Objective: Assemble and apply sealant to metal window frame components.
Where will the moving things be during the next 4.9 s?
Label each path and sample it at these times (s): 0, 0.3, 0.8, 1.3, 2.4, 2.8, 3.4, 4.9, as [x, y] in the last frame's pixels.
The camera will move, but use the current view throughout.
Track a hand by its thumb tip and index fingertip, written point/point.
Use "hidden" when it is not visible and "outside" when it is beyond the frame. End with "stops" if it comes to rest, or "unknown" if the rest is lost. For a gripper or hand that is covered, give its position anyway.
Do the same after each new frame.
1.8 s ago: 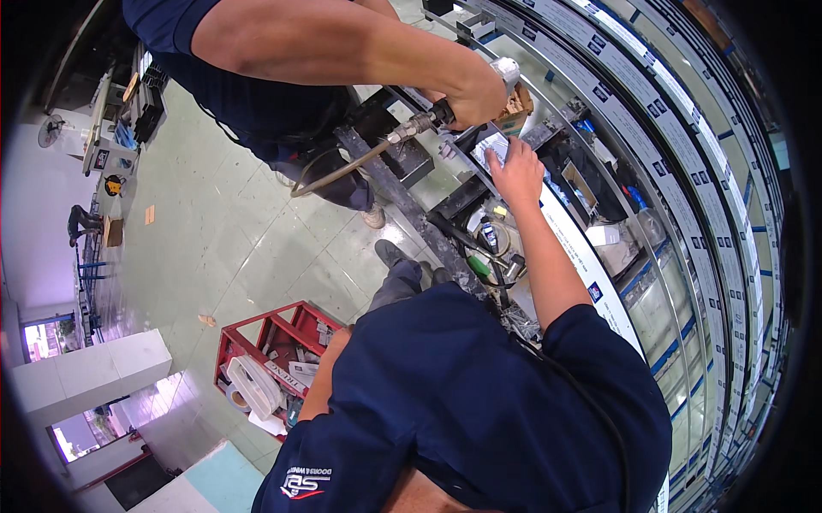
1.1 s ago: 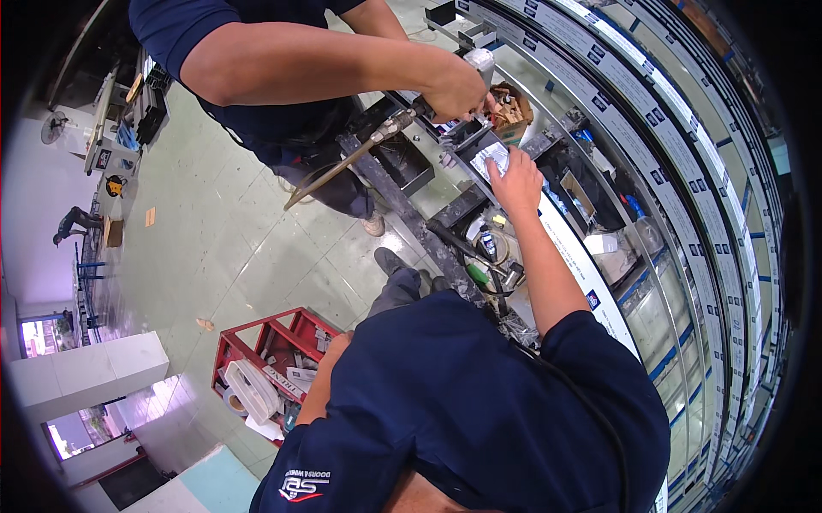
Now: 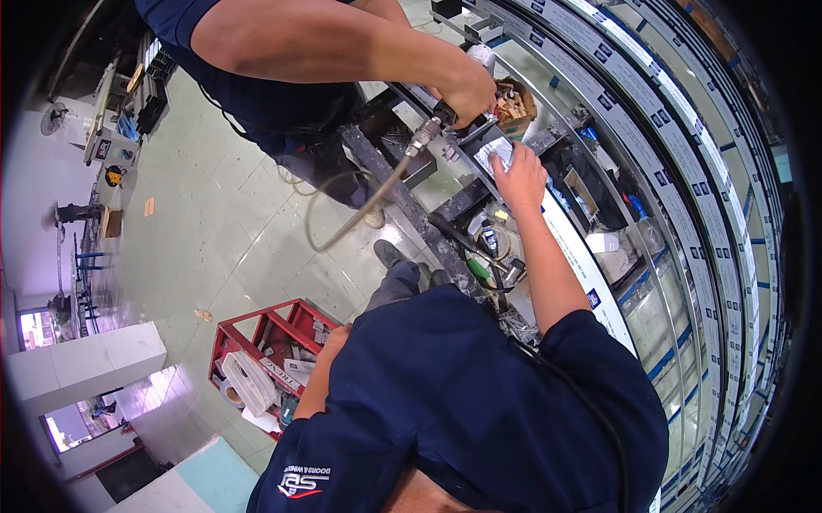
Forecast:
left hand: [357, 331]/[354, 327] [355, 333]/[352, 329] [353, 329]/[351, 325] [373, 233]/[368, 222] [386, 208]/[388, 184] [388, 214]/[392, 186] [400, 212]/[395, 183] [463, 147]/[459, 145]
right hand: [494, 157]/[518, 143] [494, 157]/[518, 143] [493, 157]/[517, 143] [497, 158]/[519, 142] [494, 161]/[510, 140] [456, 154]/[513, 103] [455, 148]/[510, 104] [467, 149]/[494, 112]

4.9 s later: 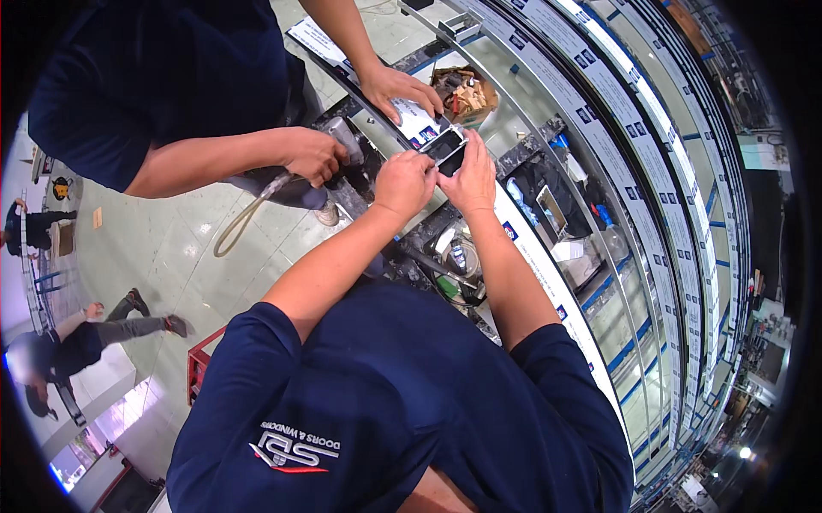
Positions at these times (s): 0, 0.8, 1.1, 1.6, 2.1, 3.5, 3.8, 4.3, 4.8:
gray pneumatic impact driver: [343, 141] hidden hidden hidden [344, 230] [381, 206] [383, 208] [382, 203] [372, 204]
left hand: [436, 172]/[431, 168] [345, 174]/[337, 157] [346, 166]/[344, 140] [333, 173]/[326, 156] [330, 264]/[308, 252] [394, 228]/[389, 215] [394, 229]/[390, 211] [387, 227]/[384, 211] [381, 230]/[376, 220]
right hand: [437, 170]/[469, 130] [427, 166]/[435, 148] [421, 158]/[421, 153] [422, 182]/[421, 179] [382, 208]/[357, 220] [424, 175]/[411, 173] [425, 177]/[412, 175] [432, 179]/[432, 163] [431, 179]/[432, 164]

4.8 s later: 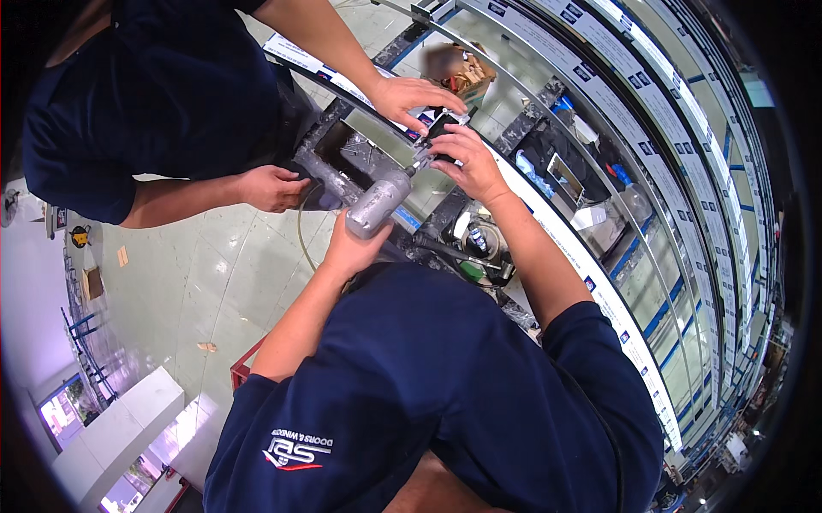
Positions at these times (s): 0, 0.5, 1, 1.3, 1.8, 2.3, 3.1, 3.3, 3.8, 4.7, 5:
gray pneumatic impact driver: [378, 204] [386, 201] [388, 196] [395, 199] [391, 195] [389, 197] [375, 190] [374, 187] [374, 182] [348, 204] [356, 177]
left hand: [391, 228]/[385, 218] [396, 223]/[392, 213] [391, 218]/[388, 196] [391, 220]/[390, 193] [393, 218]/[391, 194] [393, 217]/[388, 206] [383, 212]/[378, 204] [383, 208]/[377, 200] [381, 207]/[377, 195] [360, 225]/[351, 202] [351, 209]/[340, 181]

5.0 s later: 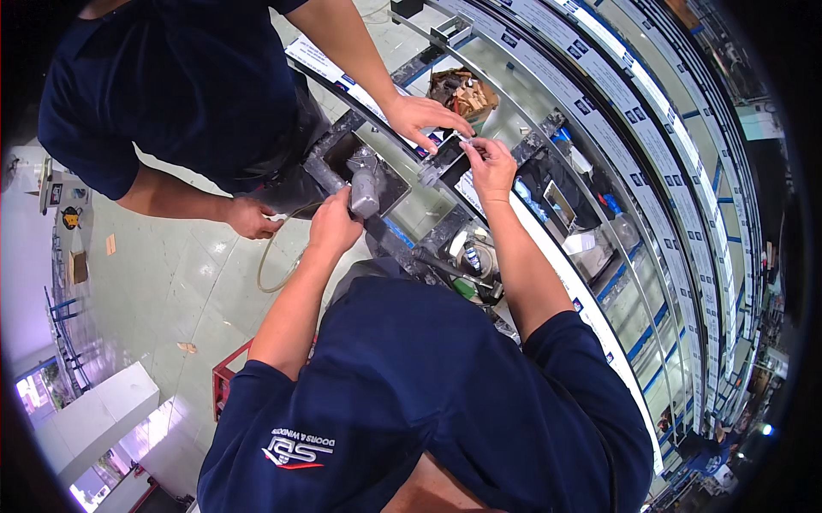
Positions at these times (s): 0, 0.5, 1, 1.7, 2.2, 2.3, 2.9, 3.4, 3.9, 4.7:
gray pneumatic impact driver: [365, 187] [389, 173] [475, 126] [409, 254] [371, 209] [378, 197] [352, 176] [359, 173] [347, 176] [369, 178]
left hand: [356, 217]/[349, 189] [397, 199]/[392, 181] [462, 151]/[455, 142] [400, 273]/[398, 247] [355, 229]/[354, 200] [361, 205]/[362, 192] [337, 196]/[340, 167] [358, 208]/[361, 167] [335, 215]/[332, 162] [381, 219]/[363, 177]
right hand: [465, 146]/[474, 145] [469, 146]/[475, 143] [468, 149]/[474, 142] [467, 147]/[472, 142] [466, 144]/[472, 139] [471, 148]/[481, 138] [275, 350]/[277, 336] [297, 382]/[293, 366] [354, 478]/[338, 450] [472, 184]/[488, 163]

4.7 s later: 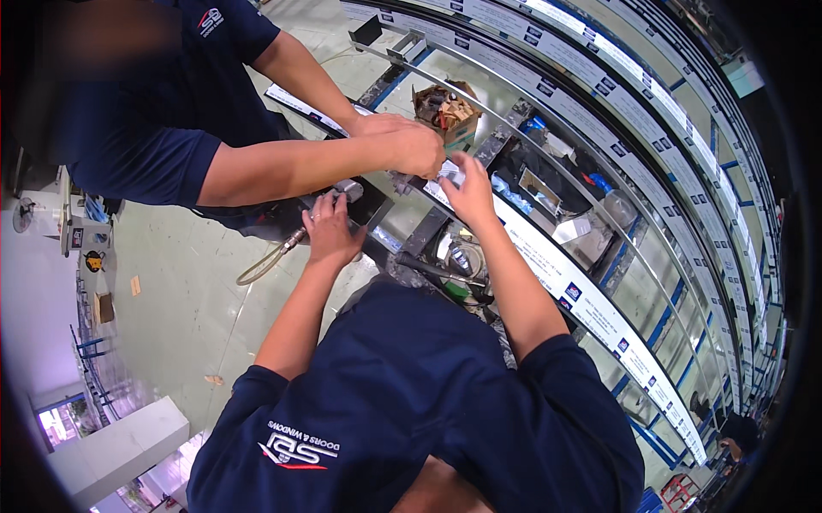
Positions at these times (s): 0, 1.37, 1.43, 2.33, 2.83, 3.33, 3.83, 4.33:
left hand: [362, 230]/[340, 194] [396, 239]/[389, 228] [393, 275]/[386, 263] [381, 412]/[385, 407] [350, 446]/[351, 444] [368, 413]/[365, 406] [379, 338]/[374, 330] [457, 373]/[463, 360]
right hand: [438, 183]/[452, 161] [422, 174]/[431, 143] [420, 173]/[427, 145] [413, 293]/[411, 283] [421, 370]/[434, 346] [435, 362]/[441, 349] [482, 369]/[492, 363] [457, 415]/[447, 413]

